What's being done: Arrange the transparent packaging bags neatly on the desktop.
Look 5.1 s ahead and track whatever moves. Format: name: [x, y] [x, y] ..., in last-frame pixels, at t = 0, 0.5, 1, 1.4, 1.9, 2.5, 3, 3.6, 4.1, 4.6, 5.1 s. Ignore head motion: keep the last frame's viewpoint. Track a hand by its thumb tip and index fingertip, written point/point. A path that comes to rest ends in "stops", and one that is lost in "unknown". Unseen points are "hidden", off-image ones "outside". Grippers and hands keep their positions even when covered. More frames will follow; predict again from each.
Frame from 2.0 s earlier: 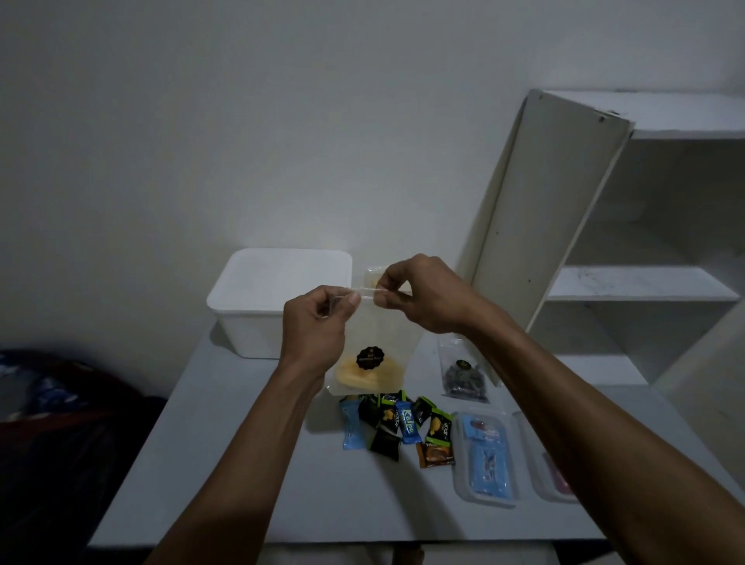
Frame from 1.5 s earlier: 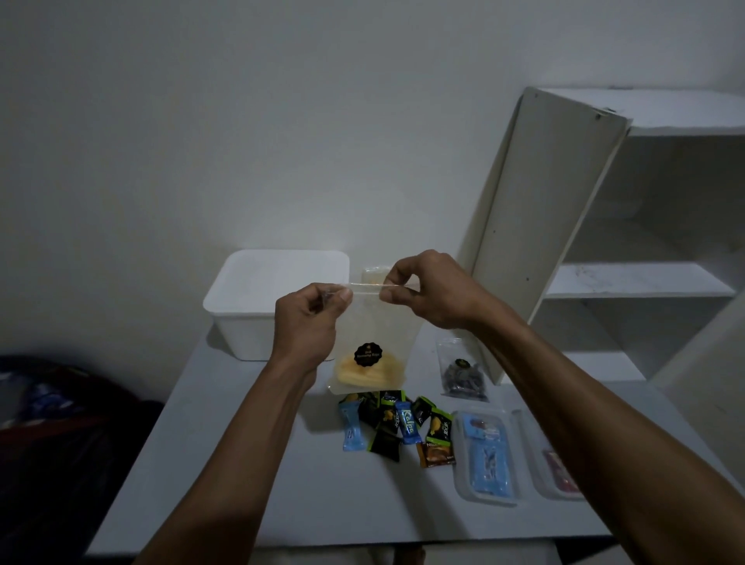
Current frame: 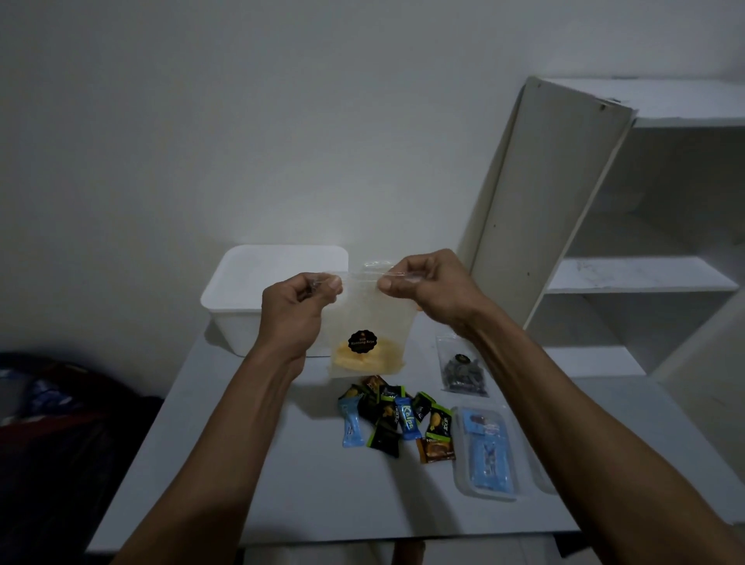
large clear zip bag of yellow snacks: [364, 330] [357, 327] [353, 341] [352, 331] [345, 330] [354, 353] [381, 345] [410, 300] [390, 289] stops
left hand: [336, 280]/[338, 280] [320, 276]/[322, 275] [330, 272]/[321, 281] [330, 287]/[333, 309] [343, 297]/[344, 310] [321, 293]/[318, 285] [349, 294]/[350, 297] [388, 275]/[384, 273] [370, 271]/[371, 271] [372, 271]/[365, 275] [443, 341]/[438, 348]
right hand: [379, 283]/[384, 286] [395, 290]/[401, 291] [358, 284]/[366, 297] [353, 290]/[359, 310] [359, 308]/[362, 322] [390, 310]/[390, 322] [433, 302]/[432, 309] [444, 271]/[445, 278] [412, 267]/[414, 270] [415, 268]/[418, 267] [467, 345]/[462, 334]

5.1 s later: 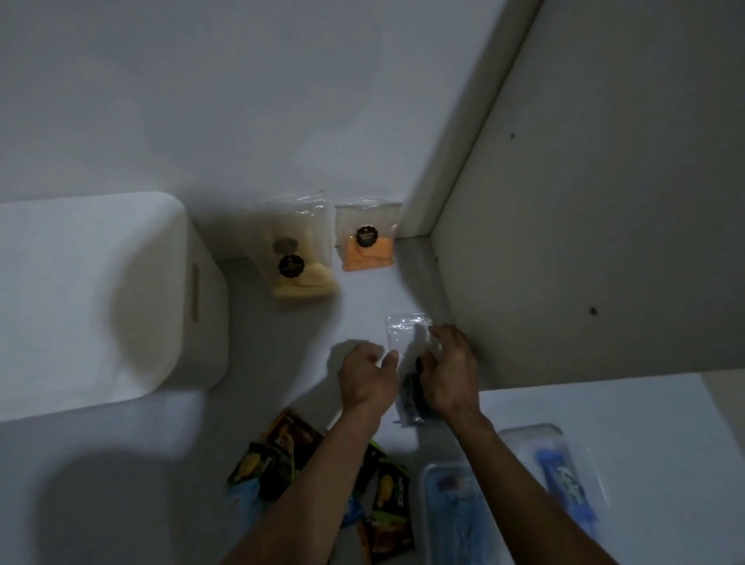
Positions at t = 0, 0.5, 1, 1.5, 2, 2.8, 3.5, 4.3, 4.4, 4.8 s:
clear zip bag of dark snacks: [411, 367] [406, 370] [347, 432] outside outside outside outside outside outside outside
left hand: [396, 352]/[388, 363] [388, 375]/[392, 386] [294, 467]/[299, 467] unknown
right hand: [435, 355]/[426, 336] [427, 368]/[441, 339] [399, 423]/[398, 430] unknown

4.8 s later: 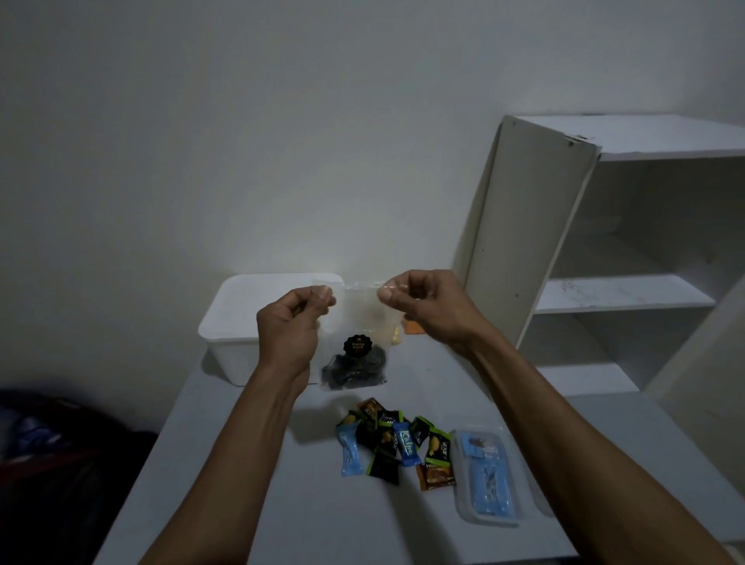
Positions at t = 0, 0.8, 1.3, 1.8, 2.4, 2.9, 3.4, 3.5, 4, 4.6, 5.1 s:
clear zip bag of dark snacks: [357, 338] [359, 351] [360, 359] [363, 363] [351, 366] [375, 370] [412, 348] [421, 339] [432, 301] [430, 300] [428, 293]
left hand: [326, 289]/[329, 290] [345, 291]/[332, 303] [342, 311]/[344, 319] [351, 327]/[350, 337] [345, 325]/[345, 336] [349, 317]/[348, 317] [386, 320]/[382, 316] [396, 313]/[393, 308] [415, 288]/[415, 287] [413, 286]/[410, 286] [410, 282]/[400, 280]
right hand: [384, 290]/[384, 297] [363, 300]/[371, 318] [360, 315]/[367, 333] [362, 325]/[363, 340] [368, 335]/[366, 351] [403, 315]/[403, 324] [441, 323]/[439, 331] [449, 313]/[447, 322] [454, 291]/[454, 294] [449, 289]/[448, 291] [443, 290]/[445, 287]

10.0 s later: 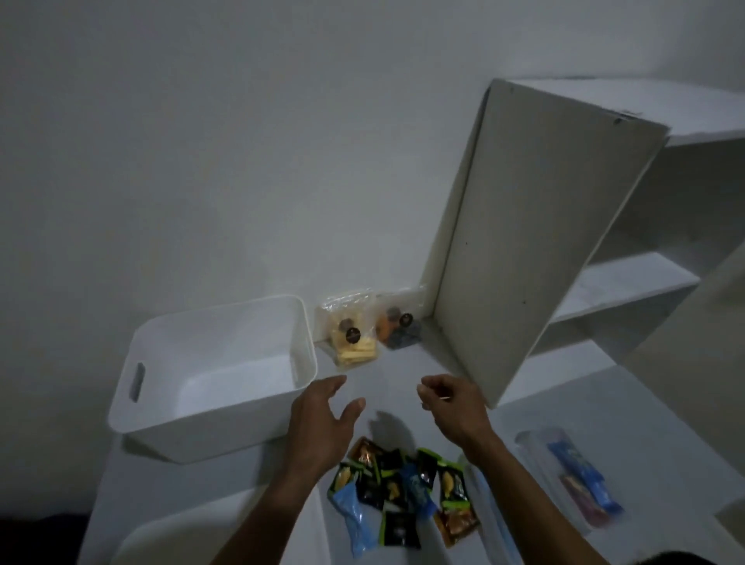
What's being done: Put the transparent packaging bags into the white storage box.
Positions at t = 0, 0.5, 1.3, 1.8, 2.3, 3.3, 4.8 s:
large clear zip bag of yellow snacks: [352, 328] [352, 328] [362, 336] [368, 338] [339, 287] [249, 334] [258, 335]
clear zip bag of dark snacks: [404, 319] [404, 319] [402, 319] [407, 321] [404, 281] [261, 353] [269, 361]
left hand: [362, 398]/[342, 374] [343, 311]/[331, 298] [335, 309]/[333, 306] [358, 305]/[355, 310] [315, 238]/[315, 243] [228, 296]/[227, 298] [333, 309]/[322, 298]
right hand: [418, 386]/[420, 385] [422, 293]/[416, 278] [414, 297]/[409, 293] [418, 293]/[411, 294] [401, 242]/[402, 239] [252, 315]/[259, 312] [401, 299]/[408, 290]

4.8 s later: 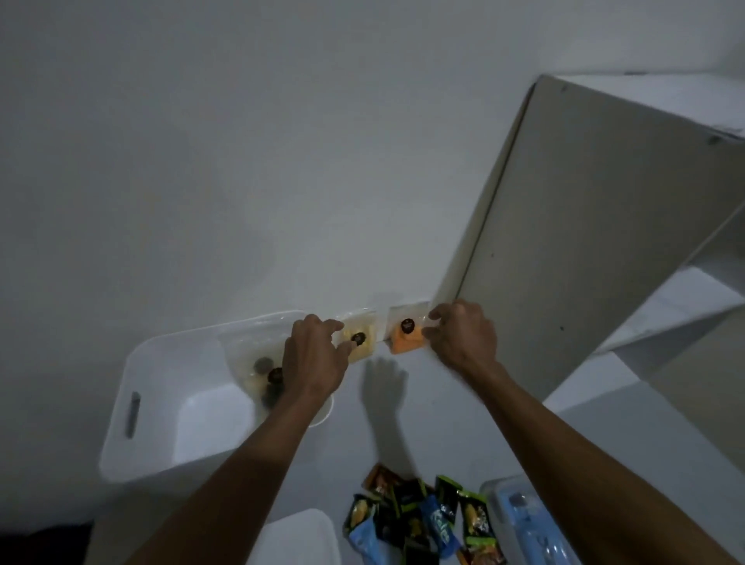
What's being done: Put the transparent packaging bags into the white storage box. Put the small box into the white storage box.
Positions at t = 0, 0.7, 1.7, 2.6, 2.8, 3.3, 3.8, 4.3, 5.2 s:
small clear zip bag of yellow snacks: [359, 335] [359, 335] [367, 327] [166, 337] [206, 366] [269, 380] [275, 384] [267, 401] hidden
small clear zip bag of orange snacks: [407, 327] [407, 327] [421, 311] [261, 357] [263, 385] [285, 404] stops
left hand: [352, 338]/[339, 324] [358, 325]/[352, 324] [361, 299]/[361, 303] [138, 302]/[156, 302] [184, 330]/[198, 332] [267, 358]/[268, 357] [274, 358]/[275, 361] [285, 337]/[273, 329] [631, 495]/[584, 464]
right hand: [426, 326]/[433, 313] [426, 312]/[424, 308] [425, 283]/[419, 272] [252, 311]/[260, 303] [257, 355]/[263, 346] [278, 375]/[284, 374] [278, 376]/[290, 365] [319, 365]/[324, 341] [654, 460]/[647, 433]

